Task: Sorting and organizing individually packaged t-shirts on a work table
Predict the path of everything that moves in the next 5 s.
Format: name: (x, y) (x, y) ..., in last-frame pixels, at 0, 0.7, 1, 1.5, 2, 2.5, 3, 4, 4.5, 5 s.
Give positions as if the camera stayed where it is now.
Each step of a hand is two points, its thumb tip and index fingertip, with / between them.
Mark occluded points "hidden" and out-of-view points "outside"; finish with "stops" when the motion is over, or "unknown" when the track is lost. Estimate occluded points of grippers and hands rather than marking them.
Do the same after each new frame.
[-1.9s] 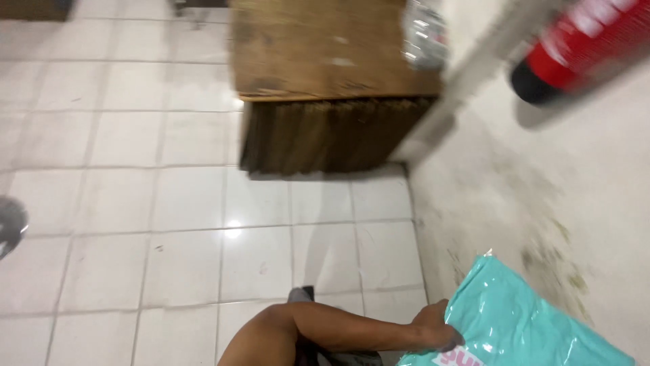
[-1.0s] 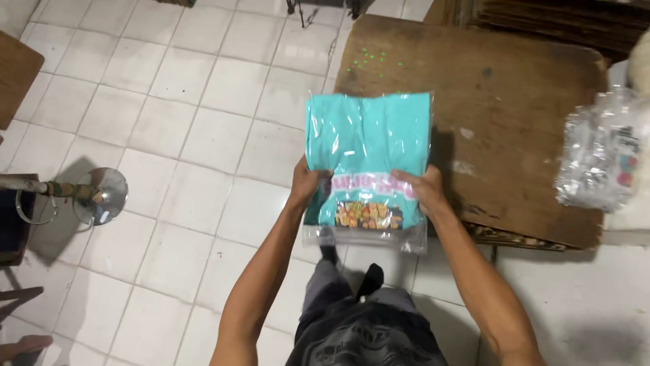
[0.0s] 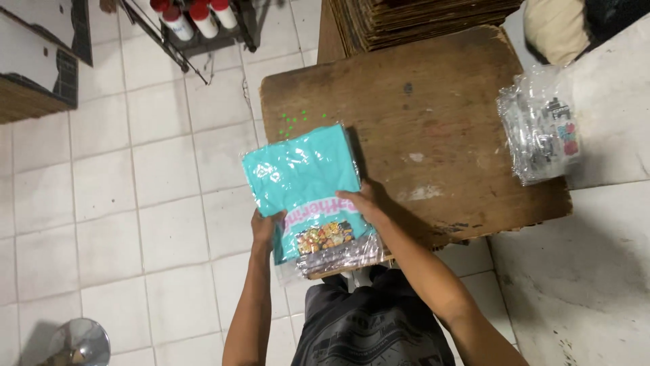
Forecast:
folded turquoise printed t-shirt: hidden hidden hidden (310, 191) (311, 198) (318, 205) (343, 193) (427, 172) (436, 180) (440, 182)
clear plastic bag: hidden hidden hidden (313, 196) (313, 199) (321, 208) (346, 197) (422, 177) (426, 178) (406, 105)
left hand: (290, 212)/(277, 206) (277, 233)/(266, 234) (276, 235)/(271, 239) (279, 239)/(276, 248) (278, 241)/(271, 240) (328, 187)/(312, 161) (307, 142)/(293, 138) (407, 100)/(400, 100) (408, 124)/(395, 126) (401, 50)/(404, 55)
right hand: (336, 199)/(349, 191) (356, 210)/(368, 198) (365, 217)/(371, 215) (338, 256)/(336, 246) (340, 239)/(346, 242) (344, 236)/(351, 236) (370, 210)/(378, 211) (431, 211)/(444, 204) (452, 211)/(450, 215) (457, 219)/(461, 222)

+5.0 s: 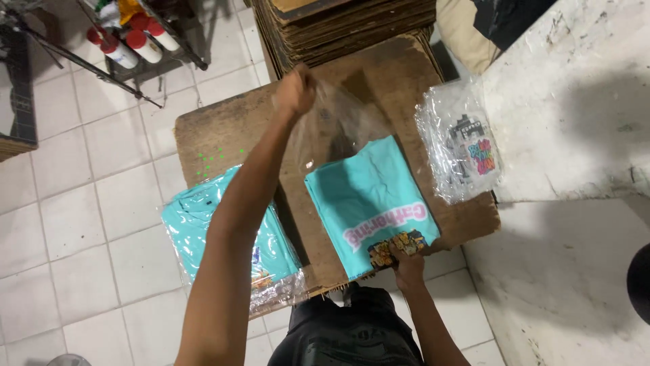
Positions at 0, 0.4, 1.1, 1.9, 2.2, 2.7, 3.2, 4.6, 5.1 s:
folded turquoise printed t-shirt: hidden hidden hidden hidden hidden (236, 231) (224, 232) (269, 234) (252, 232)
clear plastic bag: (333, 127) (303, 65) (327, 98) (314, 113) stops
clear plastic bag: hidden hidden hidden hidden hidden (255, 228) (248, 227) (286, 230) (273, 227)
left hand: (308, 79)/(312, 83) (206, 72)/(208, 83) (270, 125)/(256, 120) (348, 199)/(324, 175) (338, 212)/(321, 188) (250, 276)/(242, 264) (277, 230)/(271, 210) (229, 195)/(224, 193) (209, 193)/(207, 194)
right hand: (390, 245)/(396, 246) (390, 244)/(397, 242) (397, 246)/(410, 244) (376, 228)/(401, 212) (374, 238)/(399, 219) (301, 270)/(311, 257) (268, 274)/(269, 264) (308, 281)/(316, 271) (289, 276)/(289, 267)

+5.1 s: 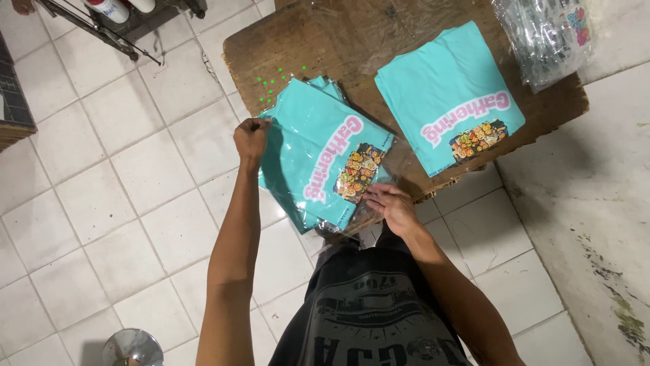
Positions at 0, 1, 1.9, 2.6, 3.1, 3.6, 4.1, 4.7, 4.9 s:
folded turquoise printed t-shirt: (327, 155) (344, 168) (394, 194) (415, 202) (422, 206) (490, 106) (446, 106) (449, 96) (457, 87)
clear plastic bag: (331, 158) (322, 149) (285, 149) (303, 154) stops
left hand: (270, 122)/(268, 124) (257, 119)/(258, 119) (327, 168)/(333, 168) (374, 186)/(356, 169) (370, 193)/(363, 184) (428, 64)/(424, 45) (392, 76)/(384, 73) (452, 167)/(447, 135) (456, 160)/(450, 132)
right hand: (377, 190)/(373, 183) (369, 191)/(373, 188) (425, 217)/(431, 207) (441, 221)/(448, 209) (443, 221)/(448, 206) (493, 150)/(501, 141) (450, 156)/(465, 150) (521, 103)/(541, 101) (517, 102)/(539, 87)

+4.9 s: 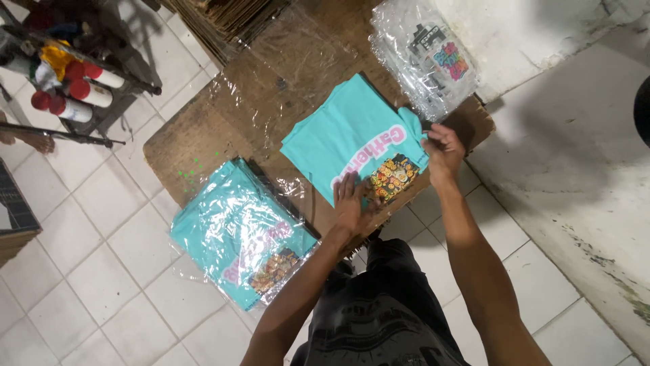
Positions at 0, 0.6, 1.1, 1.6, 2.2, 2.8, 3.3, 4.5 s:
clear plastic bag: (242, 229) (242, 229) (242, 229) (242, 229) (245, 237) (260, 207) (282, 75) (261, 74)
left hand: (379, 207)/(367, 181) (378, 140)/(389, 122) (373, 131)/(382, 123) (380, 155)/(373, 123) (234, 239)/(205, 244) (223, 249)/(215, 249) (261, 142)/(262, 147) (270, 172)/(263, 172)
right hand: (419, 141)/(434, 124) (421, 145)/(426, 131) (394, 167)/(400, 159) (410, 150)/(423, 131) (316, 221)/(320, 200) (291, 182)/(289, 174) (357, 84)/(361, 77) (315, 23)/outside

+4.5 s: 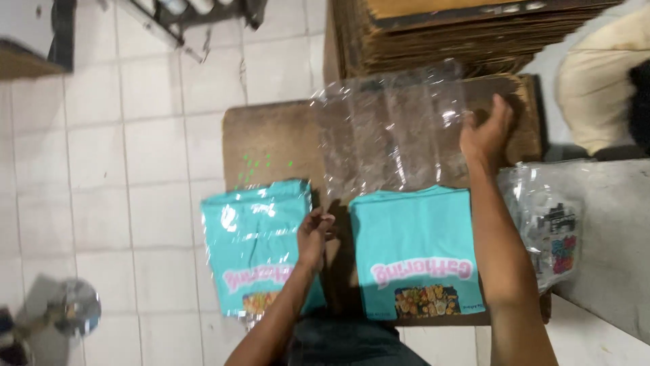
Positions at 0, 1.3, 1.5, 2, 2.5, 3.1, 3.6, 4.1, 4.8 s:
bagged turquoise printed t-shirt: (259, 252) (259, 252) (260, 248) (258, 257) (262, 264) (294, 257) (269, 248) (280, 237) (282, 240)
clear plastic bag: (391, 132) (393, 146) stops
left hand: (333, 218)/(326, 210) (259, 318)/(255, 310) (257, 312)/(254, 312) (256, 338)/(256, 336) (256, 236)/(251, 221) (269, 206)/(268, 193) (203, 204)/(219, 201) (232, 200)/(230, 197) (221, 204)/(220, 210)
right hand: (471, 117)/(498, 94) (299, 331)/(300, 323) (281, 329)/(284, 313) (287, 292)/(298, 294) (263, 302)/(282, 300) (282, 297)/(289, 306) (293, 304)/(281, 293) (293, 294)/(303, 289) (299, 290)/(315, 290)

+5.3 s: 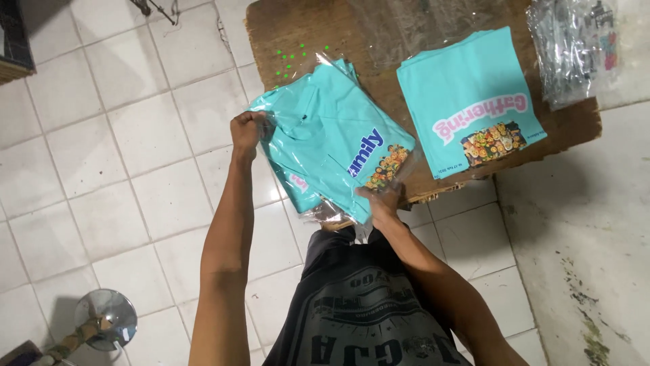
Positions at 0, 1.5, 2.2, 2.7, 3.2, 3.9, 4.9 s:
folded turquoise printed t-shirt: (469, 102) (470, 107) (484, 93) (495, 95) (511, 80) (461, 106) (470, 106)
bagged turquoise printed t-shirt: (337, 144) (322, 147) stops
left hand: (264, 115)/(266, 120) (452, 123)/(443, 105) (471, 108)/(443, 96) (485, 91)/(452, 86) (452, 72)/(445, 75) (424, 136)/(392, 126) (426, 138)/(395, 116)
right hand: (357, 185)/(376, 182) (474, 147)/(481, 157) (487, 135)/(487, 142) (487, 128)/(489, 130) (471, 152)/(465, 129) (497, 147)/(509, 138) (496, 155)/(514, 146)

